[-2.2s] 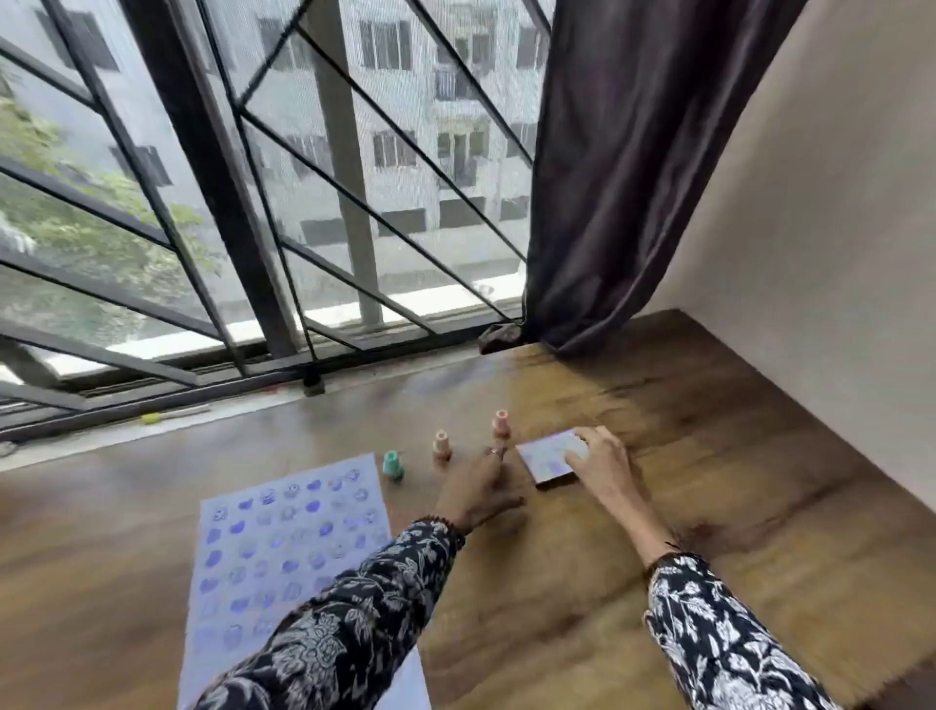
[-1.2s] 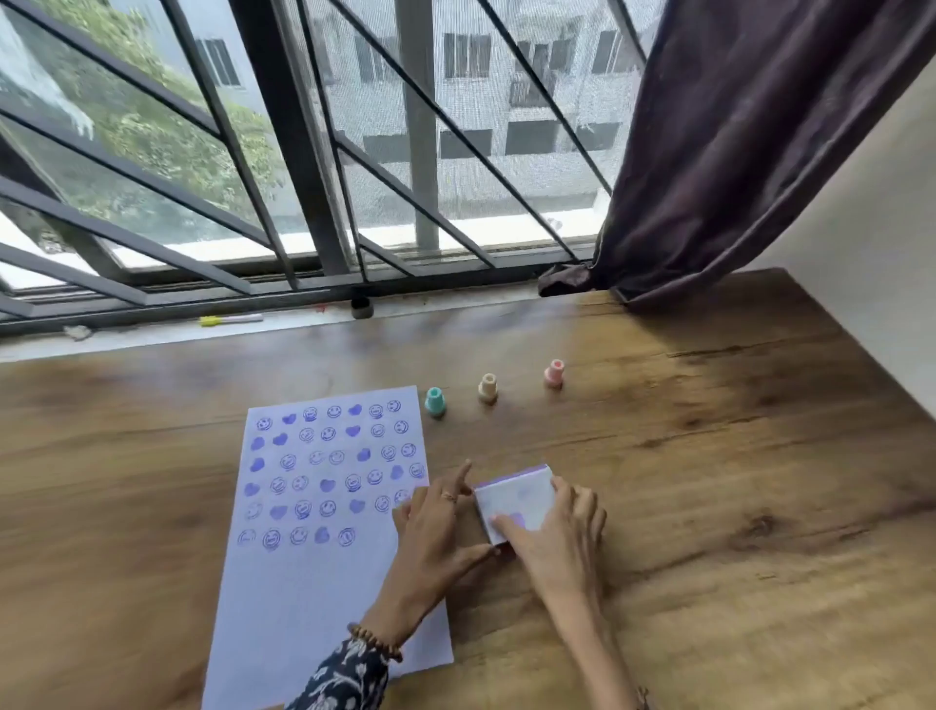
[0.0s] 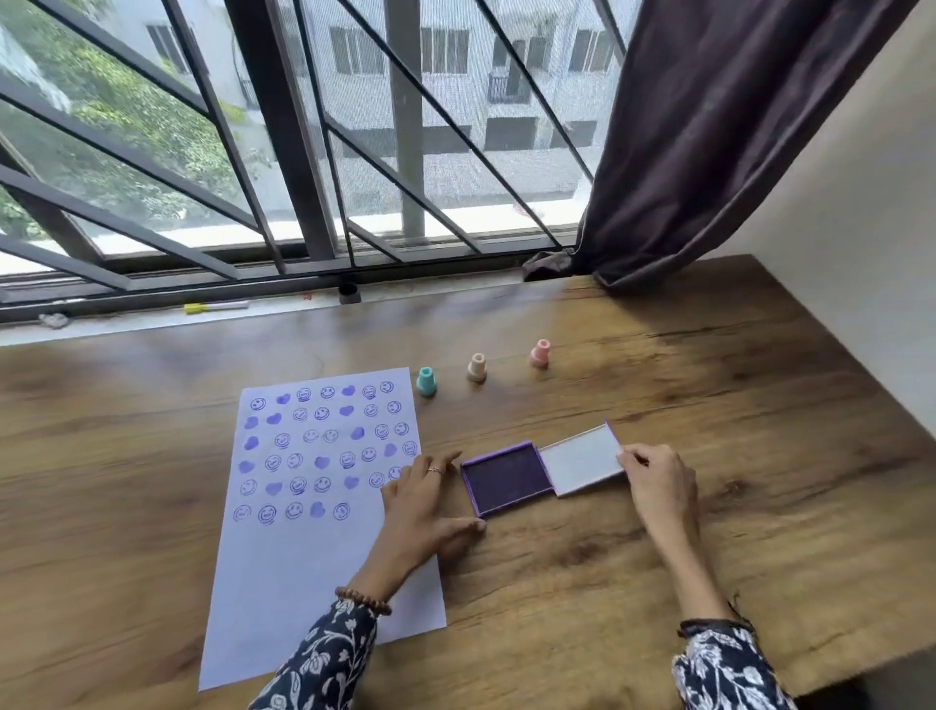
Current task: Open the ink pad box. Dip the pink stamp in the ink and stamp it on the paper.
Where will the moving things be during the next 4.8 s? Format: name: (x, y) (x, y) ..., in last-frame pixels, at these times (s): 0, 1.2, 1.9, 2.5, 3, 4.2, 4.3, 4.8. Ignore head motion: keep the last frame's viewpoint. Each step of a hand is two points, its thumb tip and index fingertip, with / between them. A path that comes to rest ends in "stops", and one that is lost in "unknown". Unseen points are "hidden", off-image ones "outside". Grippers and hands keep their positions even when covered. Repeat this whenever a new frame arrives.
purple ink pad base: (506, 479) (522, 455) (522, 455) (509, 466) stops
pink stamp: (540, 353) (548, 395) (550, 425) (527, 431) (519, 465) (381, 485) (389, 479) (413, 465)
pink stamp cap with yellow smiley: hidden (533, 397) (477, 417) stops
left hand: (489, 518)/(467, 452) (539, 390)/(544, 384) (497, 434)/(480, 390) (497, 499)/(480, 436) (497, 498)/(479, 435) (297, 526)/(277, 442) (305, 518)/(288, 436) (288, 516)/(282, 452)
right hand: (625, 453)/(618, 453) (553, 389)/(547, 382) (561, 422)/(553, 417) (528, 416)/(522, 421) (516, 455)/(511, 452) (376, 473)/(382, 474) (389, 468)/(394, 472) (399, 464)/(405, 459)

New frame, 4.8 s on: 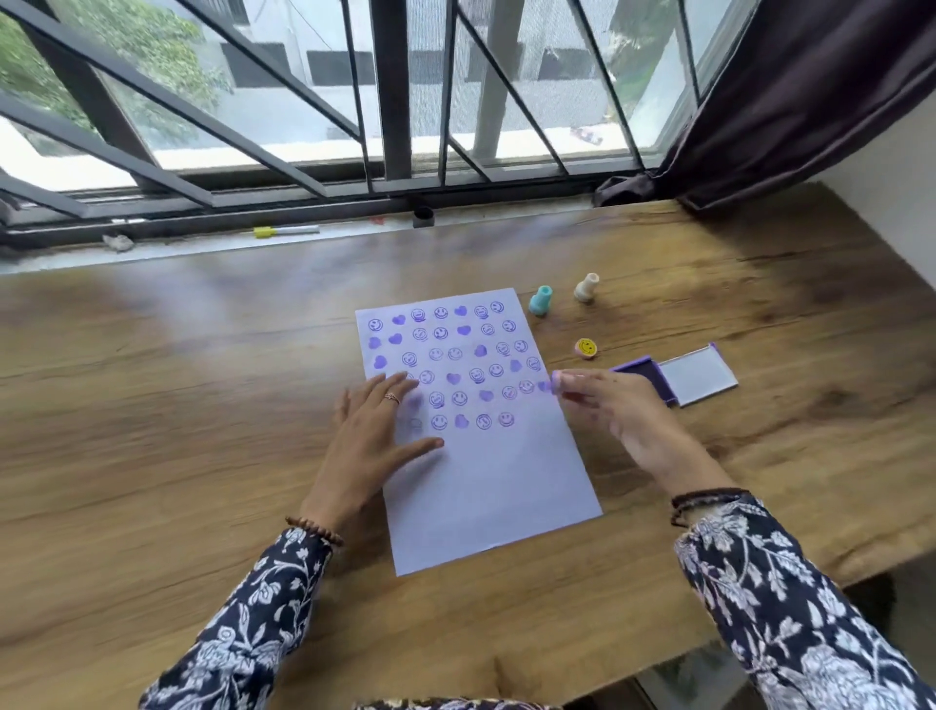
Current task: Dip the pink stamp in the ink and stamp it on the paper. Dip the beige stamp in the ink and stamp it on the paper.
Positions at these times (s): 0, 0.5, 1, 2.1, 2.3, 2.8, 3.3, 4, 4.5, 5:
pink stamp: (562, 382) (627, 354) (650, 336) (648, 281) (647, 272) stops
beige stamp: (586, 287) (586, 287) (586, 287) (597, 281) (597, 276) (654, 311) (690, 356) (642, 389) (577, 406) (537, 403)
pink stamp cap with yellow smiley: (585, 348) (570, 354) (627, 338) hidden hidden hidden hidden hidden hidden hidden
beige stamp cap: hidden hidden hidden hidden hidden (645, 309) (641, 361) (605, 383) (502, 420) (475, 418)
left hand: (438, 437)/(417, 376) (584, 355)/(583, 338) (634, 339)/(645, 333) (605, 291)/(590, 278) (609, 282)/(598, 274) (651, 321)/(646, 302) (649, 367)/(646, 361) (614, 387)/(603, 384) (513, 432)/(500, 419) (486, 426)/(471, 417)
right hand: (559, 381)/(552, 377) (647, 349)/(632, 347) (671, 333)/(662, 319) (654, 271)/(645, 255) (612, 287)/(600, 270) (655, 305)/(655, 302) (698, 355)/(698, 354) (645, 391)/(640, 387) (586, 399)/(578, 396) (550, 397)/(553, 404)

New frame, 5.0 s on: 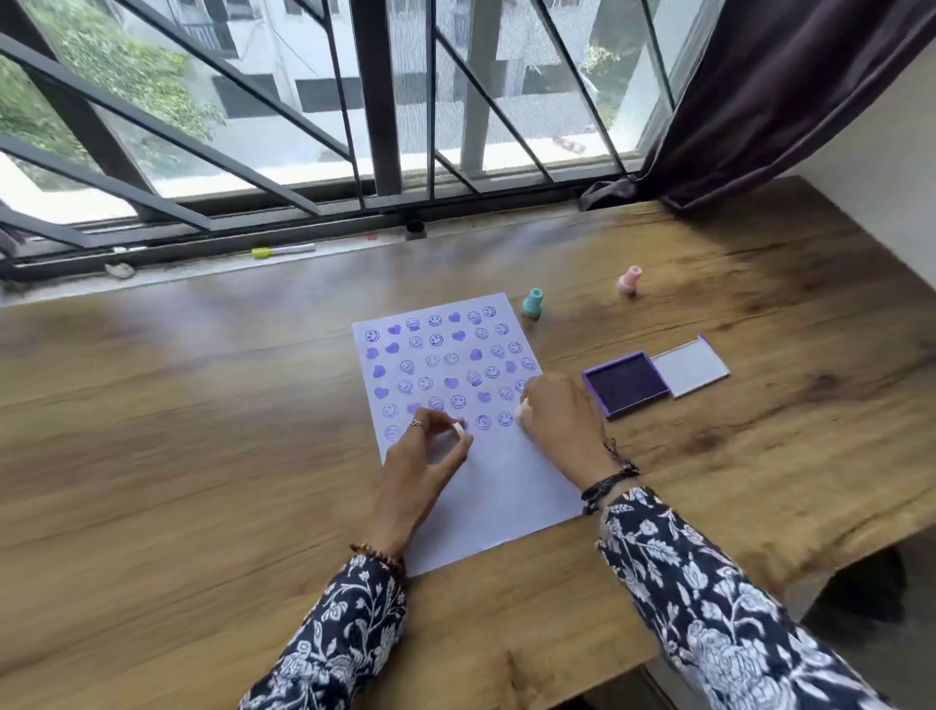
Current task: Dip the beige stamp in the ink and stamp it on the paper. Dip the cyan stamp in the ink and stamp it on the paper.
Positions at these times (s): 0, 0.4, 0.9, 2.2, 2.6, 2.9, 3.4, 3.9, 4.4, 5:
beige stamp: (524, 413) (561, 394) (576, 383) (598, 285) stops
cyan stamp: (532, 303) (532, 303) (532, 303) (532, 303) (542, 308) (559, 303) (645, 332) (646, 387) (660, 379) (559, 406)
beige stamp cap: (459, 429) (481, 407) (554, 386) hidden hidden hidden hidden hidden hidden hidden
cyan stamp cap with yellow smiley: hidden hidden hidden hidden hidden (535, 318) (558, 346) (561, 362) (579, 358) (579, 358)
left hand: (469, 437)/(455, 428) (489, 419)/(480, 411) (561, 399)/(556, 388) (610, 297)/(601, 307) (531, 310)/(535, 307) (543, 303)/(542, 296) (579, 349)/(580, 326) (622, 420)/(598, 359) (627, 417)/(599, 341) (518, 457)/(492, 376)
right hand: (536, 406)/(539, 413) (556, 394)/(555, 389) (579, 389)/(580, 368) (631, 289)/(627, 275) (561, 314)/(551, 295) (563, 302)/(568, 285) (656, 326)/(651, 329) (649, 383)/(641, 374) (658, 385)/(650, 375) (556, 398)/(562, 395)

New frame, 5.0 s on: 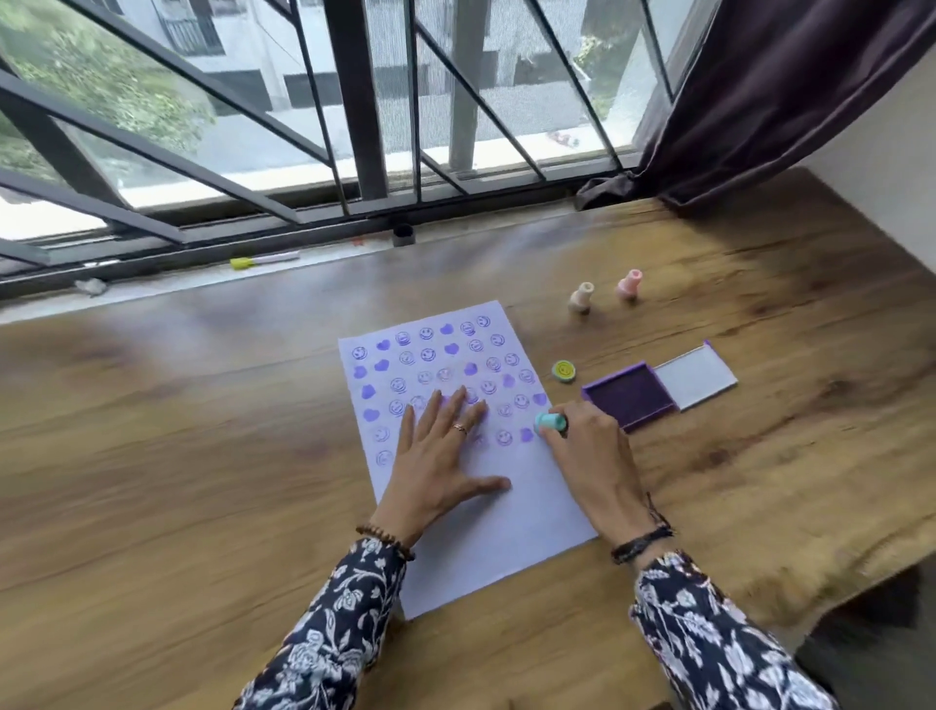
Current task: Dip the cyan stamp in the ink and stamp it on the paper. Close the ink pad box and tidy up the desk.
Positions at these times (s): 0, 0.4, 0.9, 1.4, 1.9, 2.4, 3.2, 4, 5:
purple ink pad base: (629, 398) (629, 398) (629, 398) (629, 398) (629, 398) (629, 398) (629, 398) (615, 407) (597, 402)
white ink pad lid: (695, 375) (695, 375) (695, 375) (695, 375) (695, 375) (695, 375) (695, 375) (680, 378) (610, 418)
cyan stamp: (550, 423) (543, 421) (614, 365) (651, 372) (626, 312) (631, 308) (533, 321) (548, 329) (548, 329)
cyan stamp cap with yellow smiley: (563, 370) (563, 370) (563, 370) (542, 388) (566, 324) (573, 317) hidden hidden hidden
left hand: (507, 476)/(480, 392) (511, 477)/(488, 395) (528, 445)/(499, 379) (559, 387)/(552, 376) (594, 328)/(605, 320) (614, 320)/(615, 308) (528, 334)/(510, 306) (598, 435)/(564, 381) (585, 436)/(564, 393)
right hand: (546, 416)/(552, 411) (559, 420)/(563, 415) (609, 358)/(598, 365) (650, 366)/(644, 368) (623, 319)/(614, 300) (630, 305)/(617, 291) (557, 333)/(541, 316) (720, 379)/(718, 358) (613, 442)/(627, 396)

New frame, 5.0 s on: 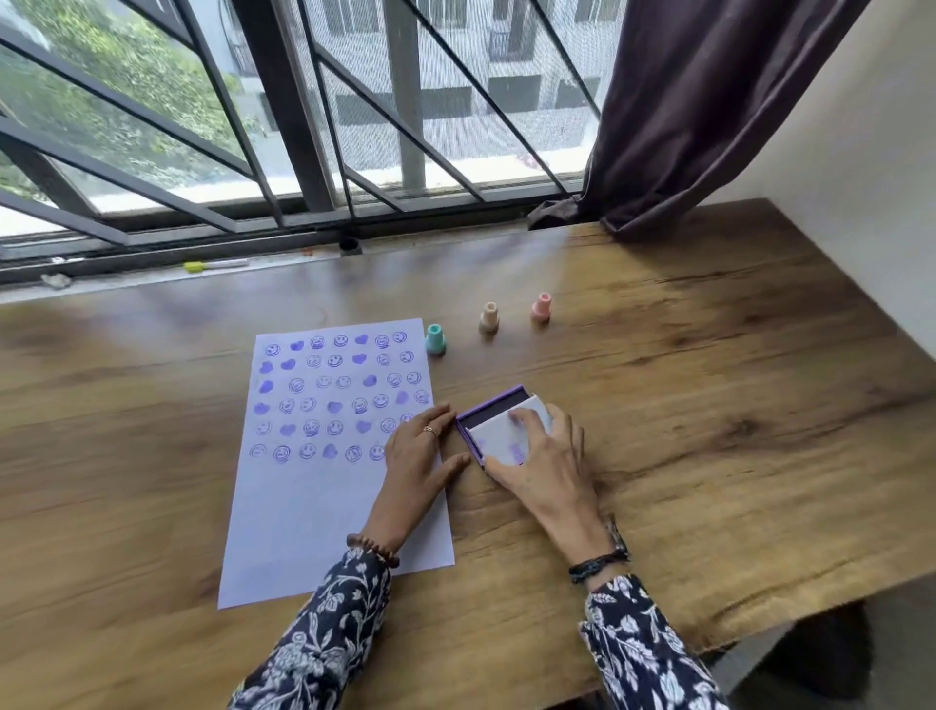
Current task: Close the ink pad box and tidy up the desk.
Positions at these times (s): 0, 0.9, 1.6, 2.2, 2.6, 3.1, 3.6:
purple ink pad base: (496, 417) (499, 425) (500, 443) (566, 375) (606, 364) stops
white ink pad lid: (510, 433) (509, 445) (499, 435) (567, 365) (604, 352) stops
left hand: (465, 450)/(452, 406) (455, 451)/(449, 409) (464, 460)/(453, 433) (561, 406)/(535, 364) (459, 418)/(456, 378) (309, 571)/(289, 508) (296, 561)/(280, 497)
right hand: (485, 457)/(512, 412) (477, 465)/(514, 415) (530, 440)/(529, 413) (599, 375)/(600, 358) (494, 424)/(504, 394) (400, 507)/(412, 460) (390, 504)/(405, 457)

